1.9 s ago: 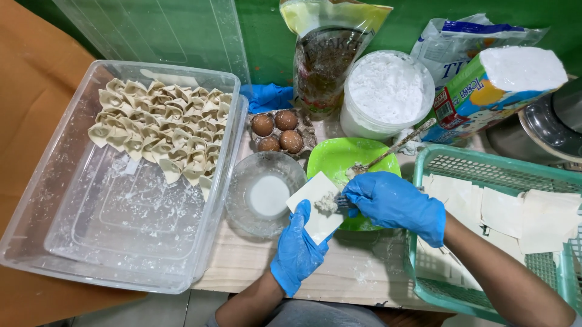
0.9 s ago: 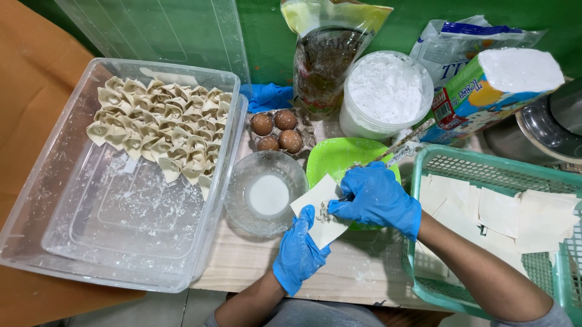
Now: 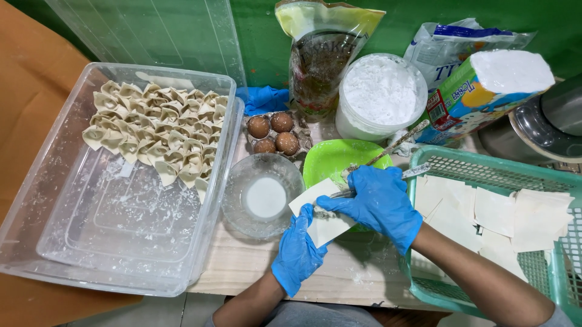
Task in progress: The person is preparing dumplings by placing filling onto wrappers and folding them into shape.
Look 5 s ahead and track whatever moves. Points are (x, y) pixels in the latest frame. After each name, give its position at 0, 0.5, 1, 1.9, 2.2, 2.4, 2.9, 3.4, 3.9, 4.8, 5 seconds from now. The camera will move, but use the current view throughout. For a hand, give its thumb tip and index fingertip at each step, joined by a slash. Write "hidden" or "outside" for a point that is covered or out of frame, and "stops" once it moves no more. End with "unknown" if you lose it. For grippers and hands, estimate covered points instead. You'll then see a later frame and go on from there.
square dumpling wrapper with filling: (321, 212) (317, 210) (318, 214) (312, 213) (316, 213) (311, 208) (311, 211) (319, 225) stops
metal fork: (375, 184) (390, 185) (374, 190) (371, 194) (383, 188) (400, 172) (398, 176) (385, 173) (374, 175) (377, 167) (373, 171)
left hand: (305, 209)/(314, 204) (309, 208)/(316, 196) (317, 209)/(318, 200) (329, 220)/(322, 199) (320, 218)/(315, 204) (312, 221)/(300, 207) (312, 234)/(301, 210) (321, 239)/(310, 220) stops
right hand: (322, 202)/(363, 199) (328, 198)/(363, 206) (317, 206)/(351, 207) (313, 211)/(334, 211) (323, 193)/(349, 209) (353, 170)/(372, 186) (355, 182)/(370, 187) (342, 172)/(360, 179) (339, 176)/(349, 183) (341, 173)/(353, 174) (343, 177)/(350, 183)

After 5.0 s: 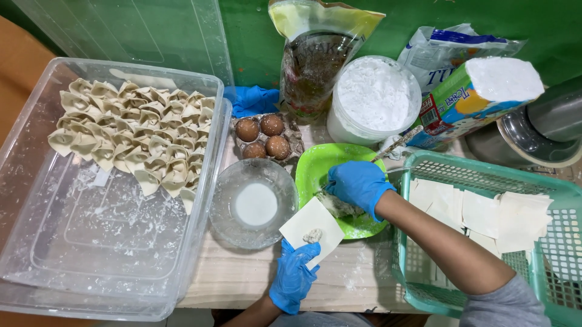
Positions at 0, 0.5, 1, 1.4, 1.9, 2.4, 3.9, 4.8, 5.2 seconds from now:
metal fork: (366, 176) (367, 148) (367, 174) (365, 177) (364, 165) (358, 145) (386, 150) (363, 152) (365, 165)
right hand: (336, 182)/(343, 188) (327, 148)/(329, 158) (334, 182)/(340, 187) (342, 182)/(342, 187) (326, 165)/(331, 166) (320, 132)/(332, 144) (367, 153)/(361, 143) (344, 152)/(325, 121) (350, 162)/(325, 144)

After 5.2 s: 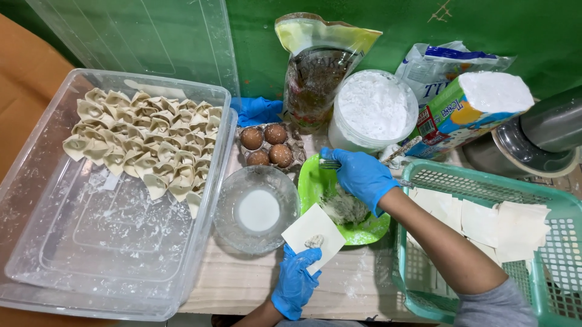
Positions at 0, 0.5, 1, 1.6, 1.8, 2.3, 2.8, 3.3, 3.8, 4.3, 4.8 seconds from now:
metal fork: (364, 173) (363, 174) (367, 161) (367, 168) (368, 174) (379, 172) (369, 179) (376, 172) (363, 165) (351, 159) (348, 158)
right hand: (349, 170)/(325, 153) (350, 173)/(322, 155) (348, 161)/(323, 131) (347, 173)/(349, 167) (361, 179)/(359, 181) (359, 173)/(359, 177) (355, 169)/(333, 155) (356, 171)/(334, 141) (333, 172)/(319, 155) (323, 173)/(322, 167) (317, 156)/(323, 159)

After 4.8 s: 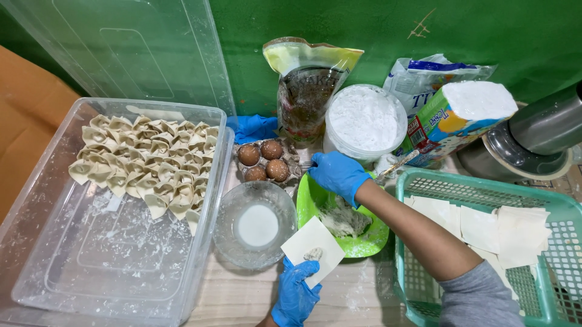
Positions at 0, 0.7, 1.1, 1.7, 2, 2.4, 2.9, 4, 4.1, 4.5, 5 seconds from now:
metal fork: (343, 170) (356, 169) (354, 173) (349, 174) (334, 155) (354, 158) (358, 174) (343, 183) (343, 183) (348, 191) (347, 198)
right hand: (313, 170)/(319, 171) (332, 167)/(311, 137) (325, 172)/(311, 143) (317, 173)/(313, 162) (308, 180)/(312, 179) (323, 159)/(317, 161) (329, 155)/(321, 173) (324, 162)/(301, 166) (321, 162)/(300, 168) (325, 165)/(307, 167) (326, 161)/(309, 171)

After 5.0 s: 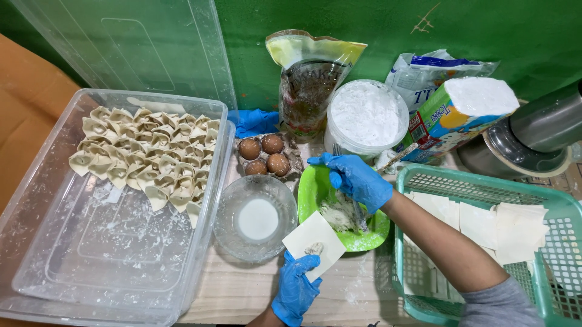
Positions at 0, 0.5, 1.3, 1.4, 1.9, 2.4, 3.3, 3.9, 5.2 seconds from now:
square dumpling wrapper with filling: (314, 246) (314, 246) (314, 246) (314, 246) (314, 246) (313, 246) (314, 246) (313, 247) (319, 229)
metal fork: (346, 193) (351, 198) (342, 184) (341, 184) (360, 195) (351, 171) (340, 134) (347, 147) (385, 183)
left hand: (315, 259)/(304, 238) (315, 259)/(304, 238) (314, 259)/(303, 238) (315, 259)/(303, 238) (315, 259)/(304, 237) (315, 259)/(304, 238) (315, 259)/(304, 238) (315, 259)/(304, 238) (320, 235)/(314, 220)
right hand: (326, 155)/(309, 165) (328, 164)/(314, 168) (318, 152)/(303, 167) (316, 151)/(302, 166) (321, 177)/(313, 193) (329, 169)/(321, 160) (330, 126)/(324, 121) (341, 137)/(323, 134) (376, 189)/(349, 183)

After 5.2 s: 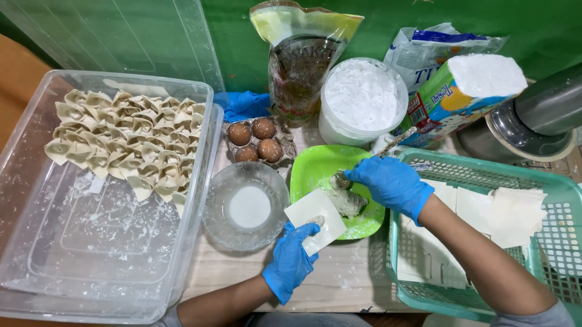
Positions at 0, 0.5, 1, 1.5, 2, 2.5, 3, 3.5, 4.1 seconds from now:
square dumpling wrapper with filling: (316, 221) (308, 222) (303, 228) (302, 228) (302, 227) (305, 218) (308, 215) (320, 226) (323, 229)
metal fork: (385, 172) (380, 174) (378, 176) (369, 180) (363, 182) (348, 176) (336, 202) (345, 203) (344, 204)
left hand: (317, 228)/(311, 211) (310, 239)/(294, 198) (309, 254)/(291, 214) (308, 255)/(294, 217) (309, 253)/(300, 226) (302, 232)/(311, 206) (290, 213)/(309, 201) (304, 217)/(322, 210) (324, 238)/(329, 227)
right hand: (375, 178)/(347, 172) (363, 181)/(349, 178) (358, 187)/(342, 181) (352, 187)/(335, 184) (345, 189)/(334, 182) (343, 183)/(340, 173) (320, 211)/(325, 209) (328, 216)/(333, 215) (328, 213)/(348, 214)

